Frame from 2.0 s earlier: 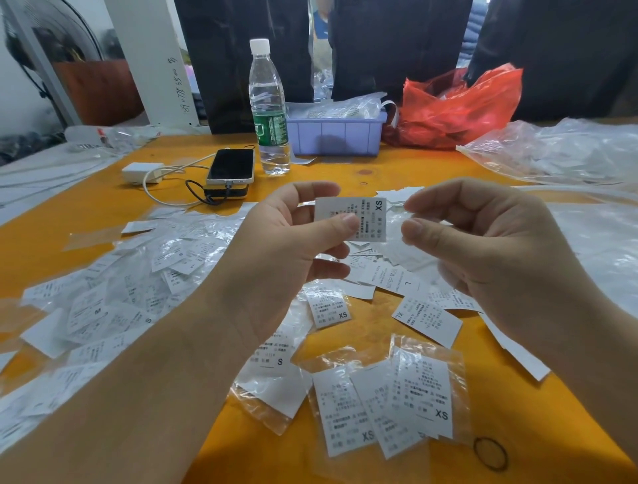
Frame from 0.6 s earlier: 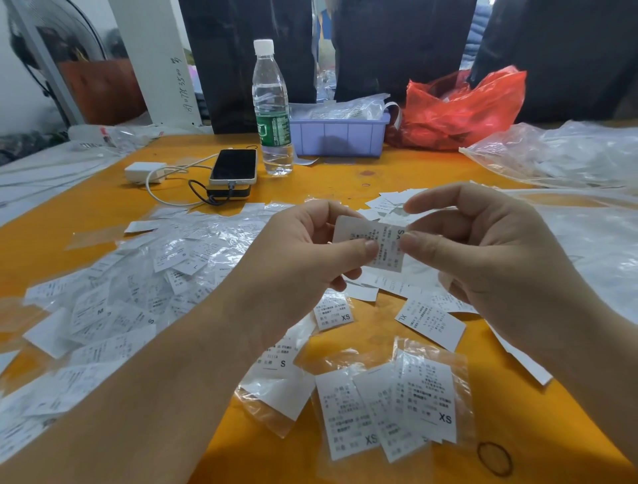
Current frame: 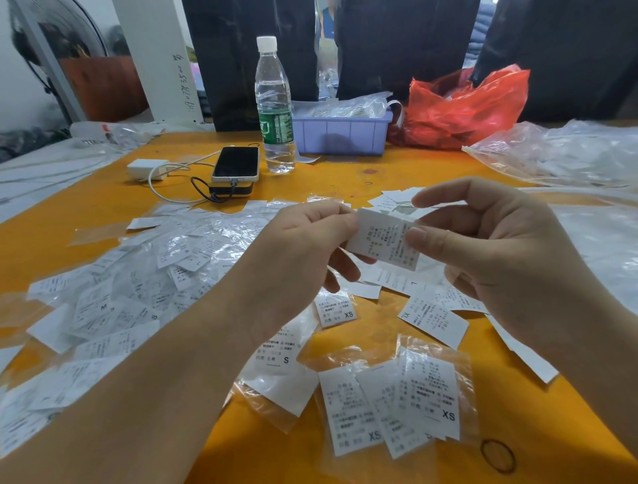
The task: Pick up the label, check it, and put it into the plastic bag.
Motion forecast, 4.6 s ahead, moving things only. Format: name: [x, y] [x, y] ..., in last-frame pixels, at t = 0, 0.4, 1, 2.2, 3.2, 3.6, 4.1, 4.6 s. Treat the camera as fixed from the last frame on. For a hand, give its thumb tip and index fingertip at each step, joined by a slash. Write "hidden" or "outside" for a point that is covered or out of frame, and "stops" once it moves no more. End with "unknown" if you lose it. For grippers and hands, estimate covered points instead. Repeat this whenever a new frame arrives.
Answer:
white XS size label: [384, 239] [399, 258] [394, 244] [382, 251] hidden hidden hidden hidden
small clear plastic bag: [391, 242] [399, 258] [392, 244] [382, 247] hidden hidden hidden hidden
white L size label: [394, 278] [394, 278] [394, 278] [394, 278] [404, 282] [391, 282] [348, 236] [351, 238]
left hand: [351, 216]/[377, 237] [383, 243]/[400, 258] [393, 247]/[368, 248] [368, 244]/[366, 252] [387, 295]/[384, 278] [385, 283]/[384, 253] [352, 235]/[364, 230] [353, 241]/[352, 177]
right hand: [411, 230]/[407, 208] [393, 245]/[397, 217] [394, 245]/[398, 212] [397, 240]/[400, 217] [391, 294]/[379, 260] [394, 276]/[377, 248] [394, 265]/[391, 209] [382, 275]/[404, 172]

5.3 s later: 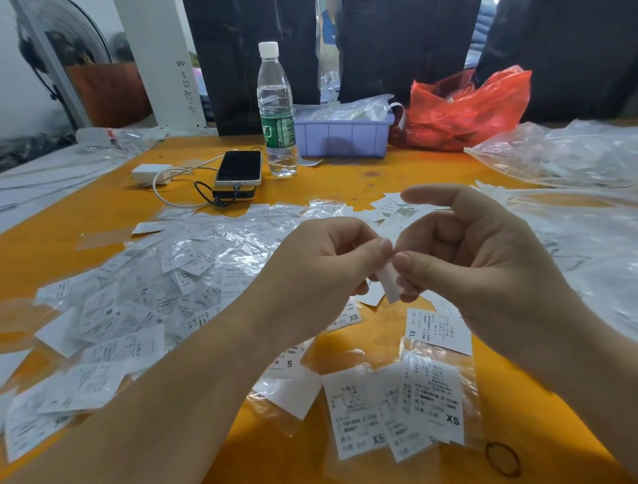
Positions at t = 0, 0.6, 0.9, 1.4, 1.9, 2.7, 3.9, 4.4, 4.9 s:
white L size label: [386, 277] [347, 240] [349, 241] [354, 252] [351, 235] [346, 208] [343, 199] [344, 200] [349, 202]
small clear plastic bag: [393, 269] [384, 243] [377, 260] [386, 247] [412, 244] [422, 234] [428, 237] [429, 237] [417, 245]
left hand: [390, 241]/[392, 265] [373, 222]/[371, 232] [382, 230]/[379, 242] [375, 226]/[381, 229] [381, 208]/[380, 260] [353, 210]/[354, 195] [359, 221]/[359, 203] [358, 223]/[359, 204] [367, 226]/[367, 205]
right hand: [393, 261]/[396, 196] [393, 263]/[391, 239] [371, 293]/[377, 256] [385, 268]/[383, 258] [408, 247]/[400, 254] [414, 237]/[413, 255] [413, 240]/[413, 260] [413, 243]/[409, 257] [407, 258]/[402, 263]

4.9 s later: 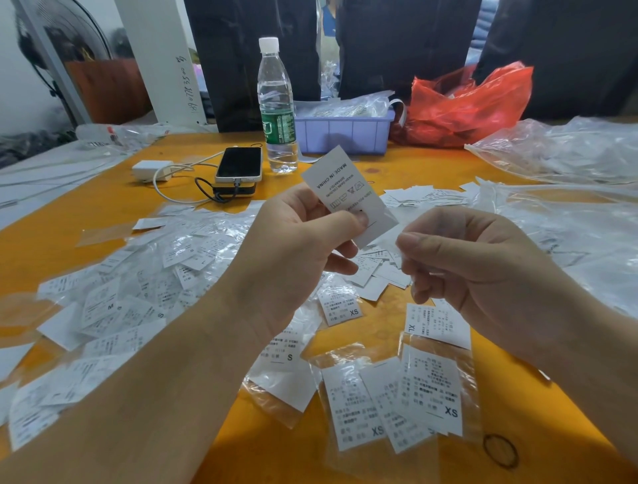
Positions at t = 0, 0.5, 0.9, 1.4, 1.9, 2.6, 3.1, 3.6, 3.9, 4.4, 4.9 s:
white L size label: [350, 197] [353, 198] [357, 203] [373, 217] [399, 230] [345, 198] [352, 187] [358, 181] [369, 189] [382, 209] [397, 224]
small clear plastic bag: [417, 239] [412, 248] [411, 249] [425, 244] [425, 247] [425, 230] [432, 227] [431, 228] [438, 227] [444, 217] [422, 231]
left hand: [367, 221]/[368, 200] [373, 218]/[369, 201] [374, 220]/[371, 205] [390, 228]/[383, 218] [379, 219]/[382, 228] [328, 192]/[336, 194] [330, 184]/[339, 184] [339, 187]/[347, 180] [348, 198]/[355, 191] [364, 217]/[369, 212] [376, 232]/[380, 221]
right hand: [407, 252]/[402, 258] [397, 260]/[397, 261] [387, 260]/[393, 261] [381, 256]/[390, 260] [395, 245]/[399, 254] [413, 228]/[412, 242] [420, 220]/[418, 247] [420, 222]/[420, 248] [424, 220]/[422, 245] [431, 212]/[425, 231] [409, 237]/[404, 246]

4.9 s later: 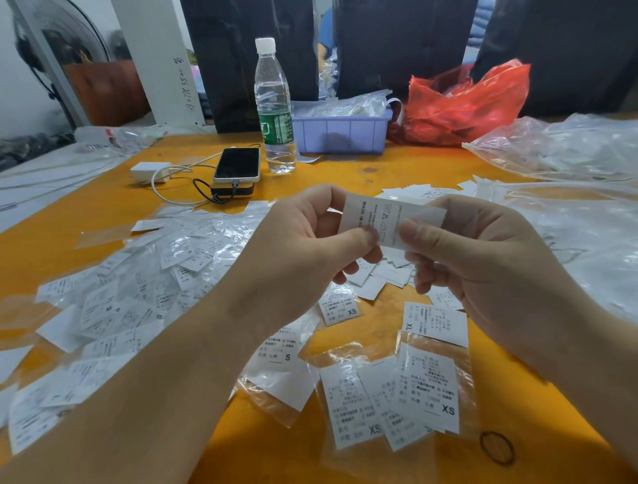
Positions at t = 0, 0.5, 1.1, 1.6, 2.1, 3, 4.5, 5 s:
white L size label: [392, 224] [408, 219] [419, 226] [418, 237] [287, 275] hidden hidden hidden
small clear plastic bag: [417, 230] [411, 224] [418, 229] [414, 239] [290, 275] hidden hidden hidden
white XS size label: hidden hidden hidden hidden hidden [375, 283] [396, 254] [393, 254]
left hand: [372, 232]/[376, 221] [346, 211]/[371, 223] [371, 214]/[372, 232] [394, 236]/[392, 240] [290, 231]/[295, 231] [404, 289]/[397, 259] [392, 250]/[397, 213] [358, 236]/[376, 234]
right hand: [404, 236]/[399, 245] [404, 236]/[393, 240] [402, 238]/[392, 242] [392, 248]/[387, 253] [401, 229]/[403, 229] [409, 283]/[369, 270] [393, 251]/[390, 265] [390, 256]/[392, 253]

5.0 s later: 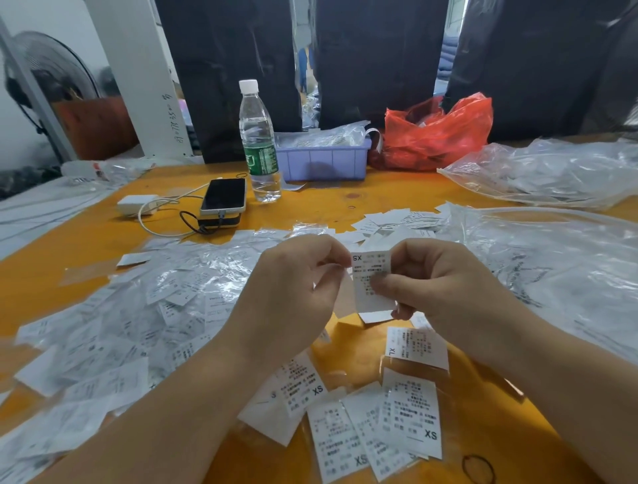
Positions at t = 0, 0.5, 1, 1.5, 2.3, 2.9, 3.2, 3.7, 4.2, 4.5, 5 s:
white XS size label: [372, 281] [366, 269] [377, 272] [396, 297] [420, 311] [385, 293] [344, 280] hidden hidden hidden [344, 260]
small clear plastic bag: hidden hidden hidden hidden hidden [430, 273] [358, 255] [366, 274] [368, 272] [373, 263] [395, 240]
left hand: [339, 264]/[355, 263] [362, 247]/[368, 281] [367, 272]/[371, 290] [406, 278]/[390, 304] [418, 305]/[413, 315] [387, 290]/[408, 248] [338, 257]/[356, 278] [357, 263]/[364, 281] [360, 262]/[361, 273] [350, 248]/[353, 267] [347, 251]/[359, 239]
right hand: [369, 283]/[371, 280] [373, 271]/[375, 290] [371, 280]/[382, 297] [399, 296]/[399, 276] [527, 308]/[505, 283] [428, 280]/[440, 246] [356, 263]/[365, 223] [366, 266]/[368, 245] [363, 297]/[358, 276] [356, 283]/[361, 270] [398, 250]/[397, 248]

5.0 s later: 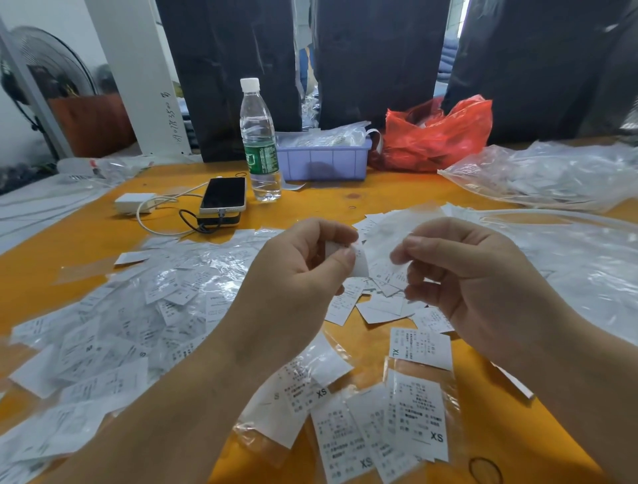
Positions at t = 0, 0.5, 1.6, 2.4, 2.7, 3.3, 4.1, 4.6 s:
white XS size label: [349, 259] [355, 249] [361, 262] [357, 263] [369, 273] [378, 288] [366, 278] [367, 275]
small clear plastic bag: [401, 239] [418, 227] [416, 232] [411, 234] [409, 233] [407, 236] [396, 244] [393, 251]
left hand: [351, 251]/[364, 238] [362, 253]/[362, 239] [359, 249]/[377, 270] [354, 250]/[371, 270] [366, 257]/[377, 281] [382, 279]/[379, 304] [366, 260]/[371, 289] [366, 259]/[371, 260]
right hand: [404, 249]/[403, 248] [409, 237]/[414, 247] [409, 236]/[441, 263] [407, 240]/[438, 269] [399, 242]/[429, 267] [402, 251]/[406, 253] [391, 269]/[393, 265] [382, 282]/[380, 270]

